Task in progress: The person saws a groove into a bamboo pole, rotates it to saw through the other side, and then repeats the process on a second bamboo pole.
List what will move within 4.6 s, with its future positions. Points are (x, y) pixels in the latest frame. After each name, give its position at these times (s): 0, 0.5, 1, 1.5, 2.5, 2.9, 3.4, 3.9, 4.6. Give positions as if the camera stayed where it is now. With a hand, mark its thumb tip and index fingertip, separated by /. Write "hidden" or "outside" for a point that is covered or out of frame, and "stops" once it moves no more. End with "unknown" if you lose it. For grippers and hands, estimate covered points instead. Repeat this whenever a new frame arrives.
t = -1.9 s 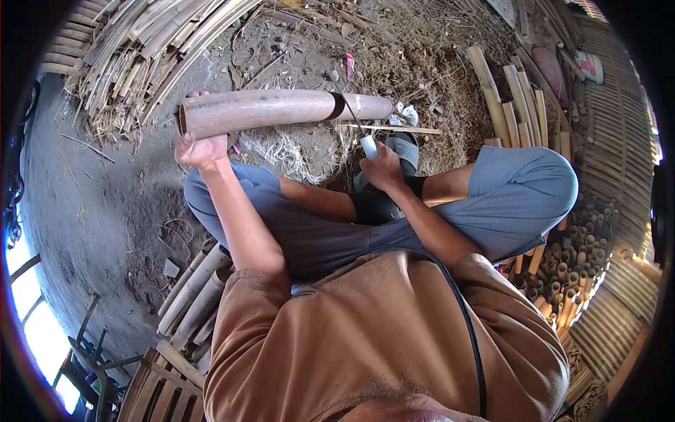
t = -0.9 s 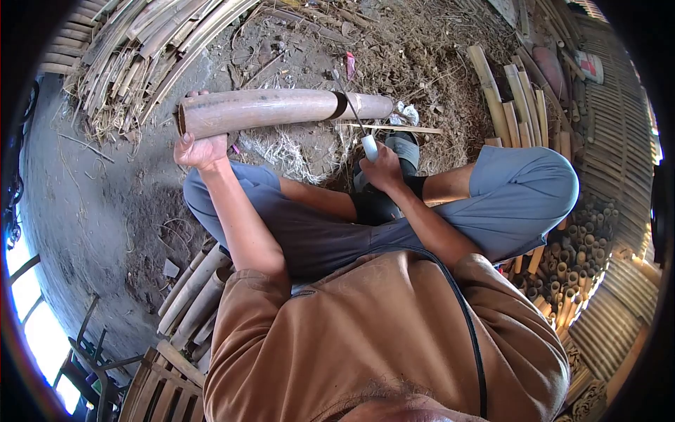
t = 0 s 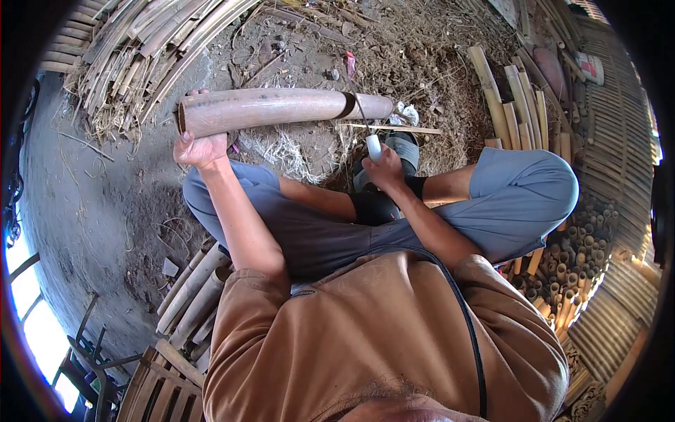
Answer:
machete with white handle: (366, 120) (354, 122) (358, 120) (351, 121) (356, 121) (374, 121) (376, 120) (368, 120) (362, 120)

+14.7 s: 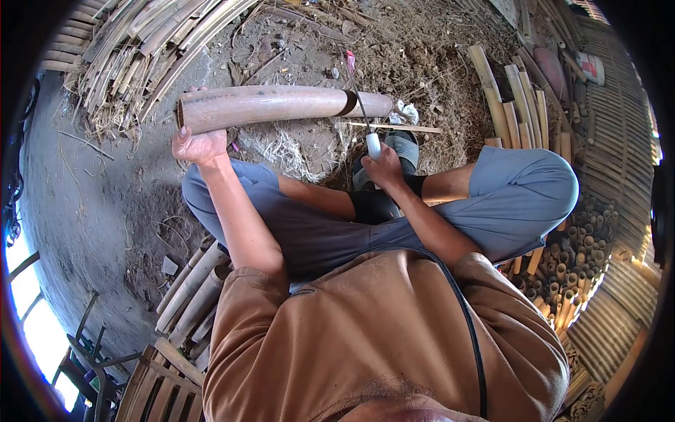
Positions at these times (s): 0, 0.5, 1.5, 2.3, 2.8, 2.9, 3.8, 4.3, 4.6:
thick bamboo pole: (285, 102) (285, 102) (280, 102) (307, 97) (302, 98) (298, 92) (298, 78) (290, 80) (287, 81)
machete with white handle: (366, 118) (354, 120) (368, 116) (434, 96) (587, 63) (523, 43) (377, 103) (372, 109) (352, 116)
left hand: (182, 128)/(187, 90) (183, 129)/(187, 91) (187, 114)/(187, 109) (215, 106)/(220, 90) (177, 80)/(173, 82) (177, 59)/(175, 57) (197, 60)/(203, 58) (206, 62)/(207, 60) (204, 63)/(206, 62)
right hand: (366, 157)/(373, 152) (362, 158)/(369, 148) (369, 147)/(379, 145) (439, 138)/(441, 125) (541, 94)/(549, 89) (476, 92)/(483, 89) (377, 137)/(387, 138) (373, 140)/(387, 131) (362, 144)/(377, 126)

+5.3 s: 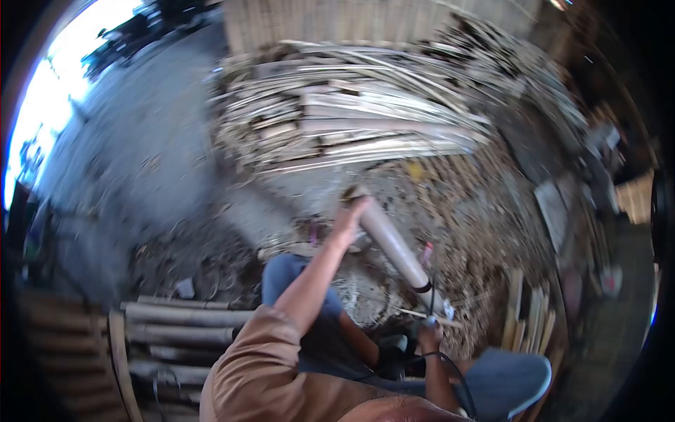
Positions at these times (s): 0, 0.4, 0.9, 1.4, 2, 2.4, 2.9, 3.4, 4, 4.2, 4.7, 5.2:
thick bamboo pole: (399, 253) (386, 256) (370, 277) (371, 279) (375, 276) (375, 278) (377, 275) (386, 275) (395, 272) (400, 271) (396, 271) (403, 271)
machete with white handle: (432, 303) (431, 306) (424, 295) (419, 291) (400, 282) (415, 291) (405, 287) (395, 296) (423, 304) (425, 304) (416, 302) (417, 301)
left hand: (368, 201)/(364, 194) (360, 202)/(346, 194) (334, 227)/(317, 226) (334, 231)/(319, 226) (332, 227)/(313, 228) (330, 228)/(318, 229) (330, 227)/(309, 233) (332, 227)/(317, 229) (344, 225)/(338, 220) (359, 224)/(339, 216) (352, 223)/(338, 217) (361, 223)/(344, 216)
right hand: (419, 323)/(423, 322) (424, 320)/(431, 319) (420, 308)/(425, 305) (412, 310)/(419, 303) (407, 312)/(415, 304) (412, 316)/(420, 308) (403, 315)/(416, 303) (401, 324)/(407, 315) (417, 326)/(423, 321) (419, 324)/(423, 321) (413, 325)/(422, 317) (414, 325)/(422, 316)

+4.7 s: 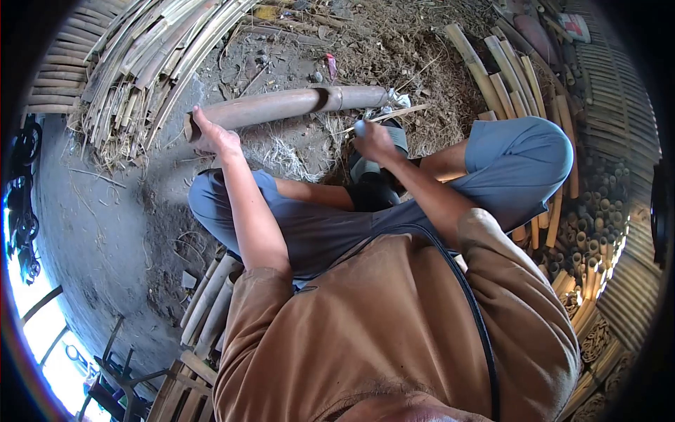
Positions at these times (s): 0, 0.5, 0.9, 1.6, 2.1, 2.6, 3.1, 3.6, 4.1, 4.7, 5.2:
machete with white handle: (344, 114) (340, 112) (339, 113) (358, 106) (377, 106) (353, 105) (372, 107) (362, 109) (358, 109) (312, 115) (321, 114)
right hand: (360, 138)/(364, 124) (356, 137)/(360, 123) (352, 139)/(358, 124) (368, 132)/(374, 126) (377, 131)/(382, 126) (366, 132)/(371, 126) (382, 131)/(386, 128) (372, 136)/(374, 129) (368, 137)/(372, 128) (348, 147)/(352, 134) (353, 141)/(356, 127)

